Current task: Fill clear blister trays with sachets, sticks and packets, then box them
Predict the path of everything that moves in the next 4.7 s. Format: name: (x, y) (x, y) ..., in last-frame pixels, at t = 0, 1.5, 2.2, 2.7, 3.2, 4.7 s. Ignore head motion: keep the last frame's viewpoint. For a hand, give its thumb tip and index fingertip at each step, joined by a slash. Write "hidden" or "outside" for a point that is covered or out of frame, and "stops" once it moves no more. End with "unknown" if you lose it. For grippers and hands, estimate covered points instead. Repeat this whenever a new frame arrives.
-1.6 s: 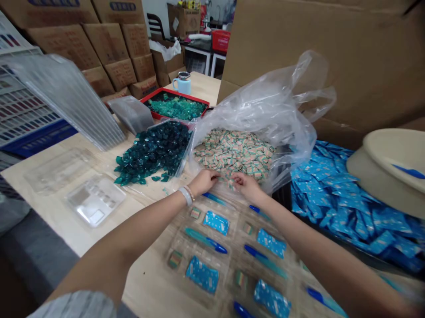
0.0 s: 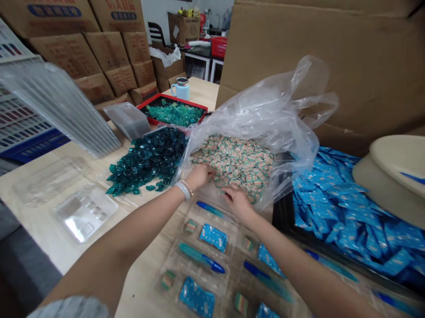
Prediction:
left hand: (214, 175)/(216, 178) (218, 193)/(222, 193) (218, 198)/(223, 196) (216, 196)/(220, 198) (217, 197)/(223, 198) (212, 179)/(208, 178)
right hand: (223, 195)/(218, 192) (224, 199)/(220, 194) (223, 199)/(219, 192) (223, 199)/(220, 198) (227, 202)/(222, 202) (223, 185)/(218, 184)

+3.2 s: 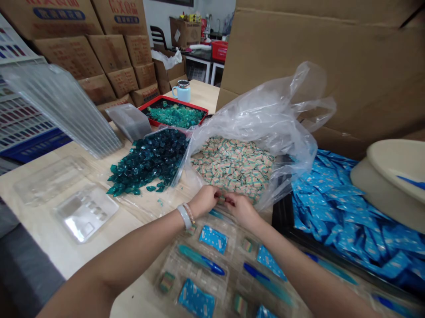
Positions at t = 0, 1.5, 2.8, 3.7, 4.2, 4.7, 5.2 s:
left hand: (217, 198)/(223, 198) (212, 180)/(208, 179) (212, 187)/(214, 187) (212, 188)/(217, 171) (212, 185)/(218, 179) (220, 181)/(220, 184) (215, 187)/(216, 190)
right hand: (227, 203)/(222, 203) (223, 186)/(218, 185) (220, 186)/(216, 184) (220, 187)/(214, 185) (225, 185)/(222, 185) (228, 186)/(223, 186) (222, 189)/(220, 189)

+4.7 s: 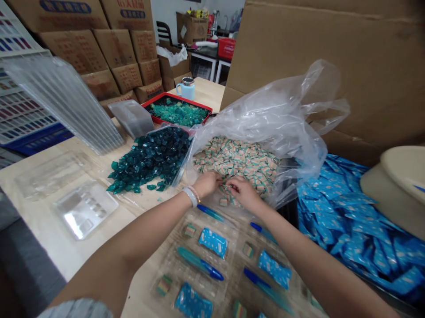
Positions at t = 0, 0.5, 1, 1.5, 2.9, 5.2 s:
small stack of beige-green sachets: (224, 201) (224, 201) (224, 201) (223, 202) hidden outside
small stack of beige-green sachets: (222, 183) (219, 184) (222, 186) (218, 190) hidden outside
left hand: (222, 182)/(222, 185) (217, 189)/(218, 191) (217, 190)/(219, 191) (215, 191)/(216, 193) unknown
right hand: (231, 188)/(226, 188) (224, 190)/(221, 191) (228, 192)/(223, 192) (224, 206)/(220, 204) unknown

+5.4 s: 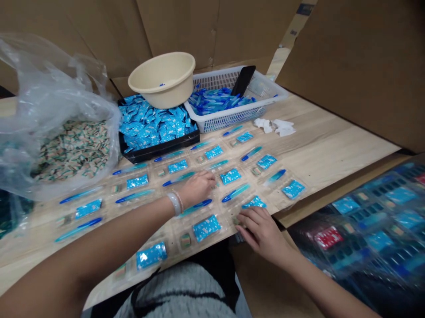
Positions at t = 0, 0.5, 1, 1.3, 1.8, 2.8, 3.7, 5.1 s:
left hand: (210, 187)/(215, 189) (211, 187)/(219, 180) (209, 186)/(218, 181) (209, 188)/(220, 180) (149, 169)/(155, 160) (78, 178)/(82, 179) (79, 181)/(85, 180) (80, 184)/(85, 183)
right hand: (239, 225)/(235, 218) (225, 189)/(219, 185) (224, 190)/(218, 185) (221, 194)/(214, 193) (167, 170)/(170, 171) (89, 180)/(89, 180) (85, 174)/(82, 178) (92, 174)/(88, 179)

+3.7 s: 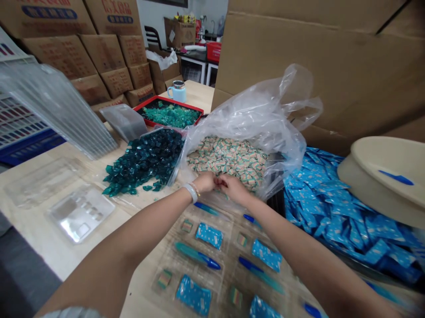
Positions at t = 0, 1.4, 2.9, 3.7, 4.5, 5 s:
small stack of beige-green sachets: (217, 183) (221, 190) stops
right hand: (224, 185)/(220, 186) (229, 191)/(222, 190) (226, 191)/(221, 193) (223, 189)/(220, 192) (221, 195)/(219, 192) (221, 196)/(217, 195)

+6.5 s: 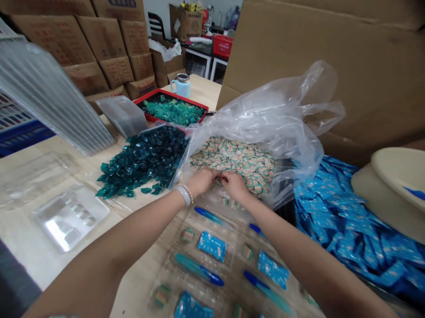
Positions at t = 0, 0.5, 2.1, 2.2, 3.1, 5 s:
small stack of beige-green sachets: (219, 177) (222, 180) (222, 184) (222, 184) (212, 190) hidden
right hand: (223, 179)/(218, 181) (227, 185)/(222, 184) (226, 187)/(225, 189) (227, 187)/(225, 188) (217, 192)/(213, 194) unknown

